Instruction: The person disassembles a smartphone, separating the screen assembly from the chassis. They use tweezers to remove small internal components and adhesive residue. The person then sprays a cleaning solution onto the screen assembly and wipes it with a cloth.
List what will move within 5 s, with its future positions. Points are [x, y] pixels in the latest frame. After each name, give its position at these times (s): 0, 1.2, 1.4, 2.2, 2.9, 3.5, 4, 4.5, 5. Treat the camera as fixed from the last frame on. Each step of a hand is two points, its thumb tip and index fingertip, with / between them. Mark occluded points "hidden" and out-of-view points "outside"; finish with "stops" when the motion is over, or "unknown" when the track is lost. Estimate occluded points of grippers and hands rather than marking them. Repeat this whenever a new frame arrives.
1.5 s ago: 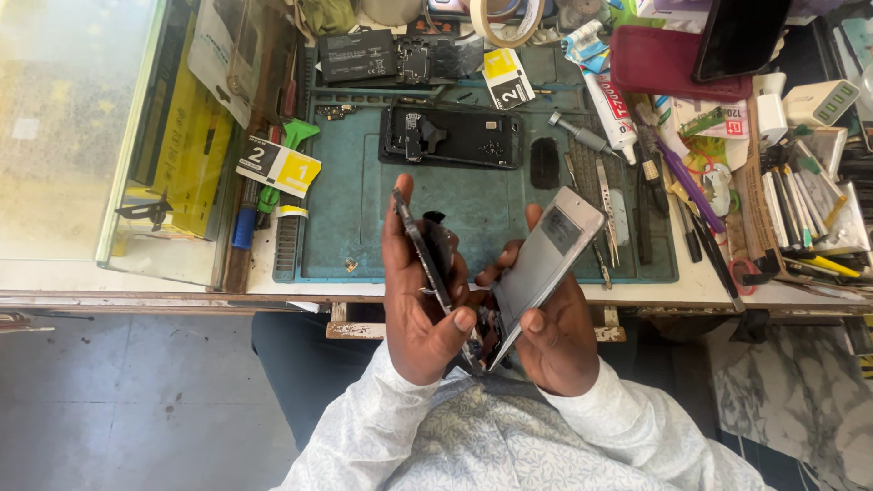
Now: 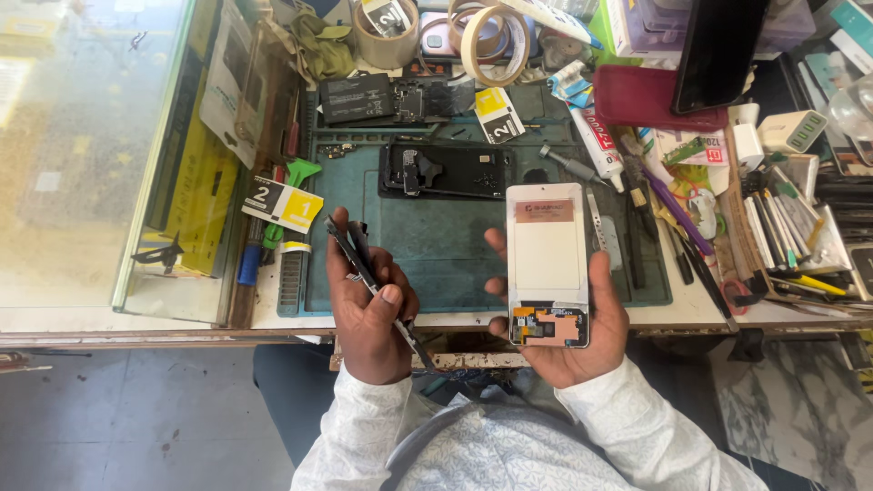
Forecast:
phone chassis with black film and orange strip: [375, 289] [383, 280] [382, 276] [372, 279] [393, 262] [432, 280] [431, 271] stops
silver-backed phone screen assembly: [548, 266] [530, 277] [559, 268] outside outside stops
left hand: [394, 284]/[338, 210] [411, 286]/[354, 207] [409, 285]/[355, 205] [407, 275]/[347, 203] [407, 279]/[380, 208] [455, 281]/[413, 215] [477, 273]/[387, 215] [445, 271]/[356, 216] [441, 276]/[358, 222]
right hand: [609, 255]/[529, 220] [525, 292]/[511, 250] [555, 290]/[540, 249] outside outside [482, 356]/[474, 358] [502, 332]/[484, 333] [498, 326]/[499, 303] [503, 319]/[507, 317]

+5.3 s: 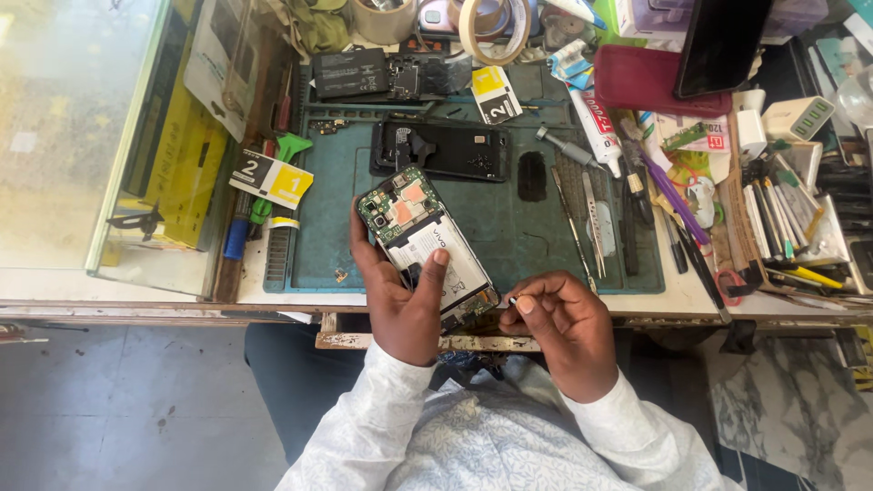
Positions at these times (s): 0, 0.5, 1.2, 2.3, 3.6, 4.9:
phone chassis with black film and orange strip: [428, 248] [432, 249] [420, 261] [400, 273] [446, 278] [464, 268]
left hand: [440, 253]/[360, 201] [444, 254]/[364, 203] [402, 284]/[414, 198] [342, 268]/[450, 189] [408, 255]/[479, 219] [457, 271]/[472, 256]
right hand: [526, 305]/[522, 298] [522, 311]/[524, 301] [493, 347]/[476, 345] [509, 336]/[495, 323] outside [476, 334]/[477, 311]

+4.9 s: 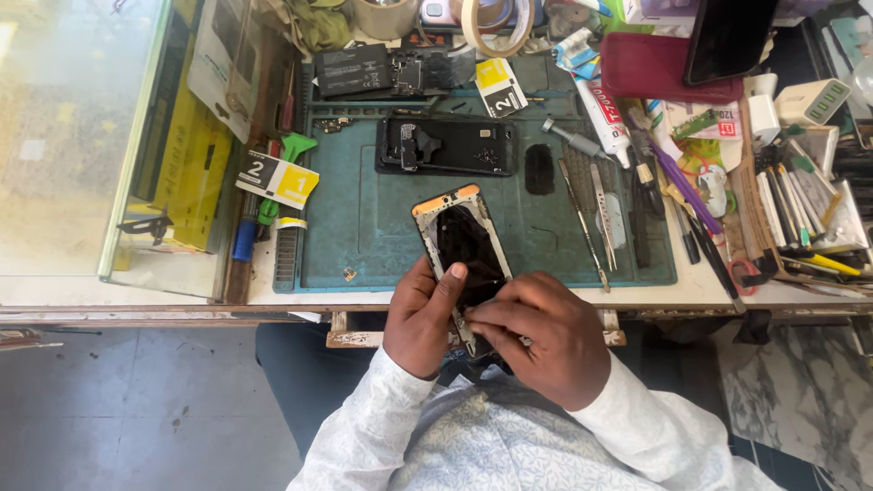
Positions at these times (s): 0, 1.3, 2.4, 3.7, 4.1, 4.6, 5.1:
phone chassis with black film and orange strip: [465, 266] [466, 269] [480, 277] [479, 281] [470, 277] [470, 282] [472, 289]
left hand: [458, 269]/[473, 254] [466, 272]/[476, 268] [469, 271]/[483, 262] [468, 276]/[480, 263] [457, 274]/[469, 262] [463, 280]/[473, 265] [470, 286]/[477, 275]
right hand: [479, 332]/[479, 309] [489, 341]/[482, 326] [540, 311]/[537, 295] [582, 262]/[578, 254] [630, 251]/[616, 265] [609, 260]/[597, 245] [585, 240]/[569, 215]

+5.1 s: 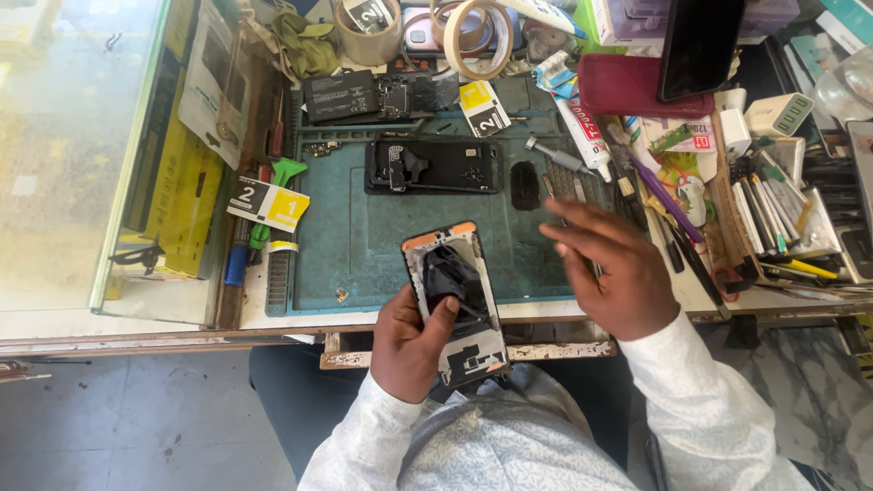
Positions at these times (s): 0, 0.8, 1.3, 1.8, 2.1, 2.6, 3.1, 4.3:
phone chassis with black film and orange strip: [456, 303] [465, 300] [468, 307] [470, 316] [473, 319] [475, 325] [474, 327] [465, 323]
left hand: [453, 300]/[460, 289] [466, 321]/[470, 292] [467, 309]/[479, 292] [461, 295]/[468, 322] [465, 296]/[473, 319] [455, 279]/[458, 325] [464, 281]/[462, 300] [430, 271]/[453, 259]
right hand: [562, 250]/[544, 227] [494, 356]/[504, 343] [480, 322]/[511, 228] [481, 294]/[490, 245] [488, 264]/[489, 246] [495, 262]/[489, 254] [496, 273]/[488, 261] [523, 285]/[493, 269]

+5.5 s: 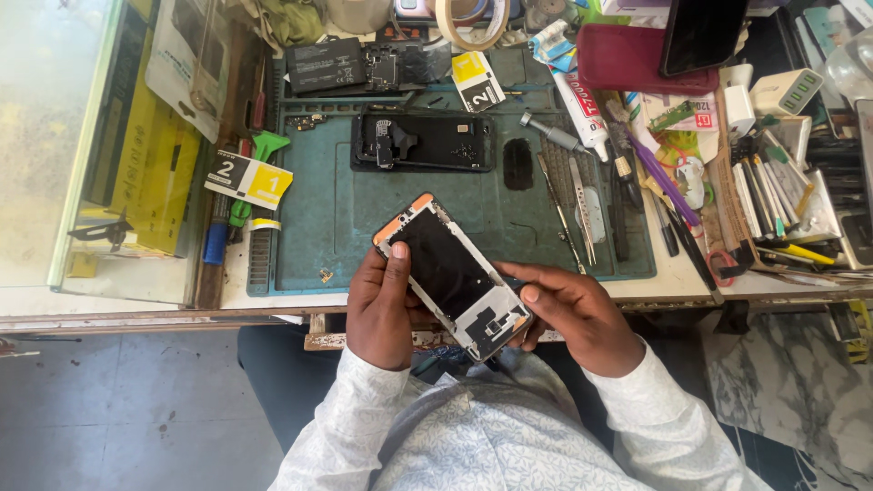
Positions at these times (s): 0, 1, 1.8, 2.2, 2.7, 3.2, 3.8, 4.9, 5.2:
phone chassis with black film and orange strip: [452, 276] [460, 291] [446, 216] [441, 237] stops
metal tweezers: [582, 209] [582, 209] [582, 209] [582, 209] [582, 209] [606, 199] [558, 270] [523, 305] [520, 307]
left hand: [397, 249]/[421, 236] [415, 318]/[428, 304] [404, 335]/[409, 305] [411, 338]/[419, 310] [410, 339]/[416, 304] [451, 303]/[441, 259] [453, 283]/[425, 220] [463, 286]/[414, 206] [462, 287]/[414, 206]
right hand: [528, 291]/[498, 268] [521, 297]/[500, 273] [505, 216]/[487, 190] [485, 225]/[472, 203] [579, 206]/[589, 191] [604, 219]/[617, 162] [536, 279]/[542, 263] [506, 303]/[514, 299] [502, 302]/[511, 299]

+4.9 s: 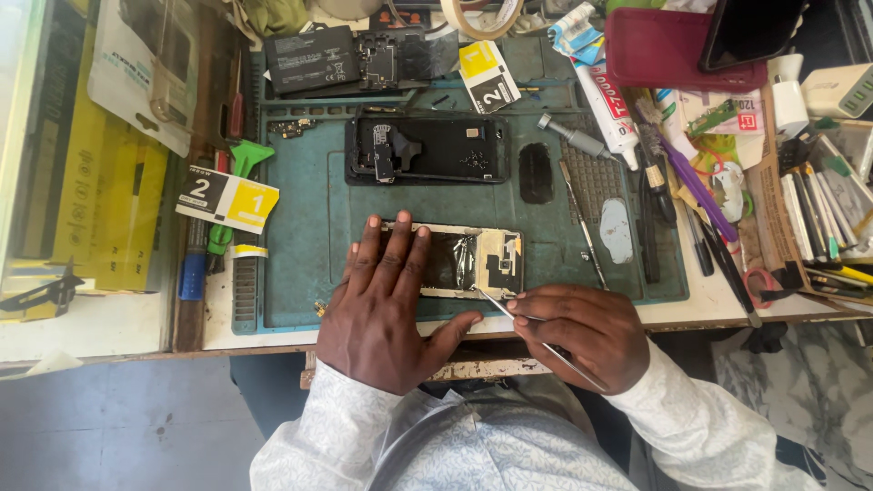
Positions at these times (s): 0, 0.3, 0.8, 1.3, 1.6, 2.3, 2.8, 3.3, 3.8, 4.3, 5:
metal tweezers: [542, 341] [550, 363] [573, 394] [573, 397] [565, 378] [541, 314] [530, 307] [570, 362] [559, 343] [563, 336] [550, 326]
right hand: [519, 330]/[529, 329] [516, 331]/[526, 329] [524, 322]/[542, 327] [524, 333]/[534, 322] [529, 326]/[539, 323] [526, 267]/[533, 256] [512, 269]/[527, 271] [527, 271]/[539, 263] [516, 276]/[524, 270] [522, 278]/[527, 266] [512, 275]/[522, 269]

